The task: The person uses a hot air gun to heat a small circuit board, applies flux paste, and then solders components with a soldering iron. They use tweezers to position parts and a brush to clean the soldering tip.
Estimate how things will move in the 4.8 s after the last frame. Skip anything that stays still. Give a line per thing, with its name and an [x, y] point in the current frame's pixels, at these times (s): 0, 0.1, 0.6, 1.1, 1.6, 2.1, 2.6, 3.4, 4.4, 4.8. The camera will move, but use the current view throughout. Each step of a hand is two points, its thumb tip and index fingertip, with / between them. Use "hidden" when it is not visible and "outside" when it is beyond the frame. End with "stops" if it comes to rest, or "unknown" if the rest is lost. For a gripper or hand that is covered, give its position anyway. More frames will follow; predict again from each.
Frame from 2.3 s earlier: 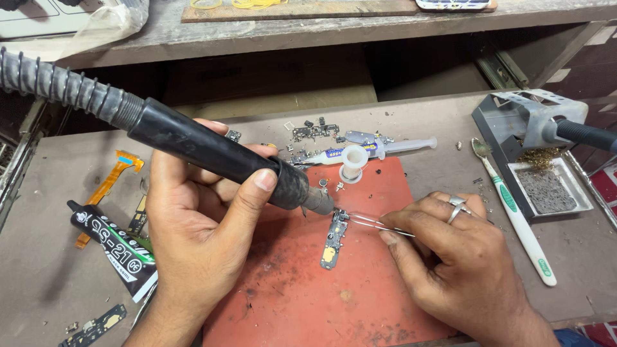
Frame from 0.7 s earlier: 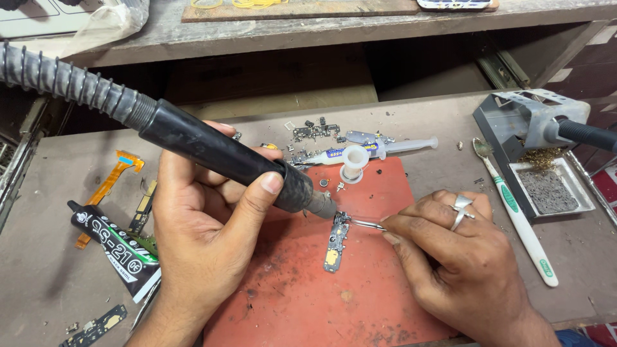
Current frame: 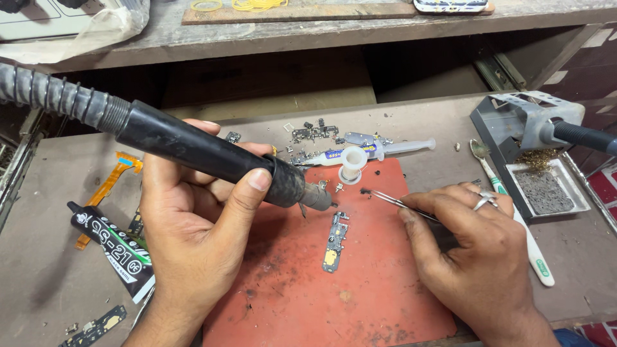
black hot air gun: [214, 156] [216, 156] [213, 158] [219, 160] [215, 163] [210, 162] [214, 165] [203, 164] [204, 159] [197, 160]
metal tweezers: [400, 203] [399, 205] [404, 203] [393, 211] [392, 213] [389, 213] [382, 215] [381, 218] [402, 229] [402, 229]
flux paste syringe: [377, 151] [377, 151] [377, 151] [377, 151] [377, 151] [377, 151] [377, 151] [377, 151] [376, 153] [403, 149]
left hand: [260, 173]/[213, 129] [260, 175]/[216, 130] [258, 175]/[214, 135] [263, 177]/[220, 134] [256, 182]/[215, 141] [254, 179]/[211, 137] [256, 183]/[214, 141] [249, 179]/[202, 142] [256, 172]/[203, 144] [252, 171]/[193, 140]
right hand: [408, 216]/[411, 206] [402, 216]/[405, 204] [411, 211]/[415, 201] [401, 221]/[403, 208] [400, 220]/[400, 209] [398, 219]/[399, 206] [394, 224]/[394, 208] [395, 227]/[395, 216] [381, 169]/[374, 142] [405, 155]/[413, 141]

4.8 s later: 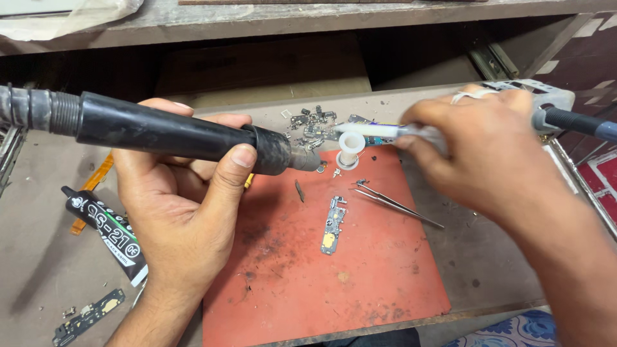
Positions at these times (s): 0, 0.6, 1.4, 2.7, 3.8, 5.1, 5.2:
black hot air gun: [188, 137] [188, 136] [188, 137] [187, 138] [185, 137] [198, 150] [203, 152]
flux paste syringe: [400, 132] [446, 162] [461, 157] [426, 177] [443, 177] [408, 198] [408, 198]
left hand: [245, 150]/[183, 116] [243, 150]/[184, 112] [244, 150]/[187, 114] [239, 154]/[183, 114] [241, 152]/[184, 111] [237, 168]/[203, 133] [240, 170]/[206, 135]
right hand: [402, 138]/[411, 124] [473, 185]/[480, 154] [459, 233]/[466, 135] [455, 180]/[521, 118] [450, 183]/[520, 118] [409, 195]/[478, 134] [411, 196]/[480, 138]

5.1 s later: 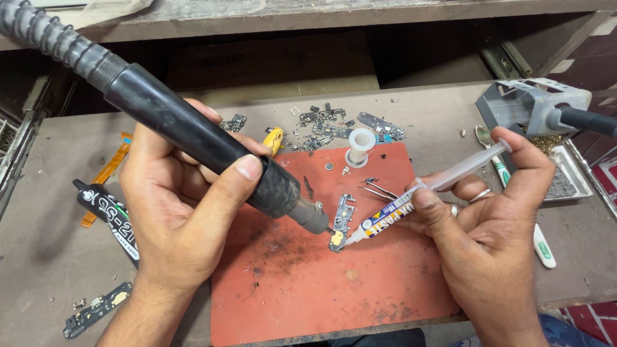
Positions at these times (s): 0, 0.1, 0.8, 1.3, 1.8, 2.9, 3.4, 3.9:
black hot air gun: [209, 144] [214, 146] [228, 152] [228, 153] [229, 153] [227, 153] stops
flux paste syringe: [419, 195] [420, 195] [424, 194] [424, 195] [424, 195] [495, 108] [446, 128] [434, 165]
left hand: [247, 163]/[214, 127] [251, 164]/[217, 129] [267, 176]/[239, 135] [265, 177]/[238, 134] [266, 177]/[239, 134] [264, 178]/[236, 135] [264, 176]/[236, 131] [263, 175]/[231, 128]
right hand: [420, 192]/[493, 130] [422, 193]/[495, 135] [425, 197]/[503, 140] [424, 198]/[502, 140] [427, 201]/[506, 141] [505, 108]/[608, 62] [456, 128]/[507, 95] [455, 163]/[464, 158]

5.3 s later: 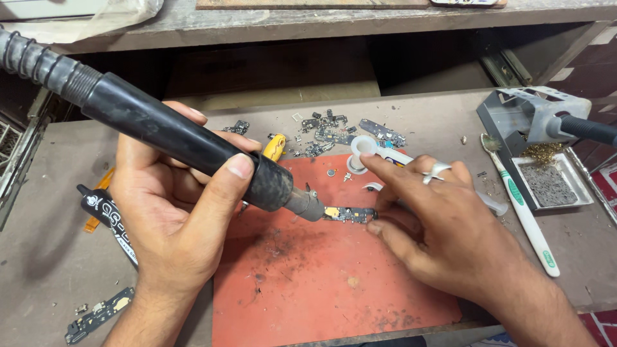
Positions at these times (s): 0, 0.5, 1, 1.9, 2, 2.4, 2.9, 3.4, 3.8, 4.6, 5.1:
metal tweezers: hidden [407, 202] [396, 192] [359, 211] stops
right hand: [376, 226]/[365, 158] [417, 212]/[424, 197] [409, 204]/[410, 187] [374, 221]/[372, 201] stops

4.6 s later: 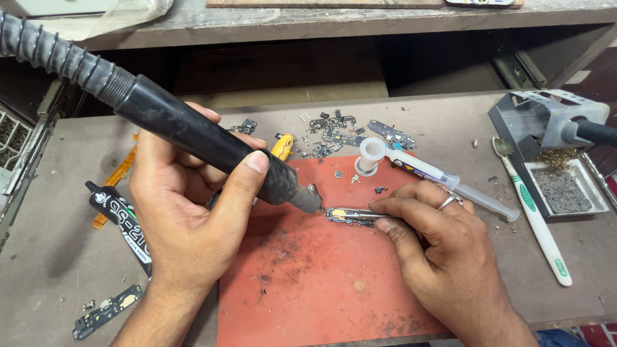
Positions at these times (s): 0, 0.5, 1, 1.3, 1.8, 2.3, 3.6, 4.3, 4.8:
left hand: [253, 158]/[213, 124] [252, 159]/[210, 122] [256, 161]/[216, 121] [250, 159]/[209, 121] [253, 158]/[213, 122] [246, 154]/[203, 114] [249, 158]/[208, 120] [249, 157]/[204, 119] [246, 152]/[199, 117]

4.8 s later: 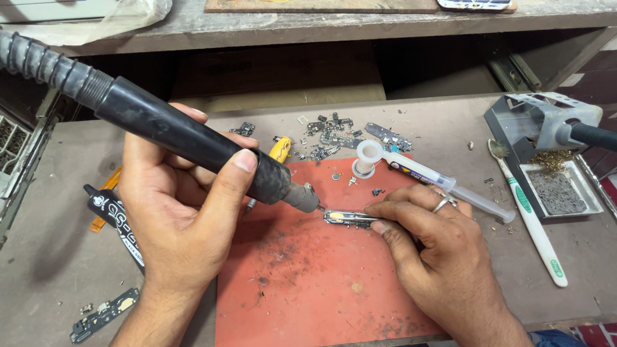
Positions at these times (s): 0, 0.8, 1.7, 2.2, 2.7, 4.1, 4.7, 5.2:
black hot air gun: [201, 144] [203, 144] [202, 144] [201, 144] [197, 143] [195, 142] [228, 152] [233, 159]
metal tweezers: [365, 218] [366, 216] [366, 220] [365, 219] [376, 207] [413, 191] [422, 188] [420, 188]
small circuit board with gold patch: [350, 219] [350, 219] [350, 219] [350, 219] [358, 209] stops
left hand: [244, 155]/[197, 121] [244, 159]/[200, 124] [245, 156]/[198, 121] [245, 157]/[199, 123] [238, 155]/[193, 120] [236, 153]/[192, 119] [271, 169]/[225, 134] [278, 172]/[233, 130]
right hand: [380, 229]/[374, 214] [381, 227]/[375, 212] [380, 229]/[377, 217] [380, 228]/[378, 216] [390, 216]/[387, 205] [431, 204]/[427, 179] [427, 200]/[429, 179] [426, 199]/[427, 178]

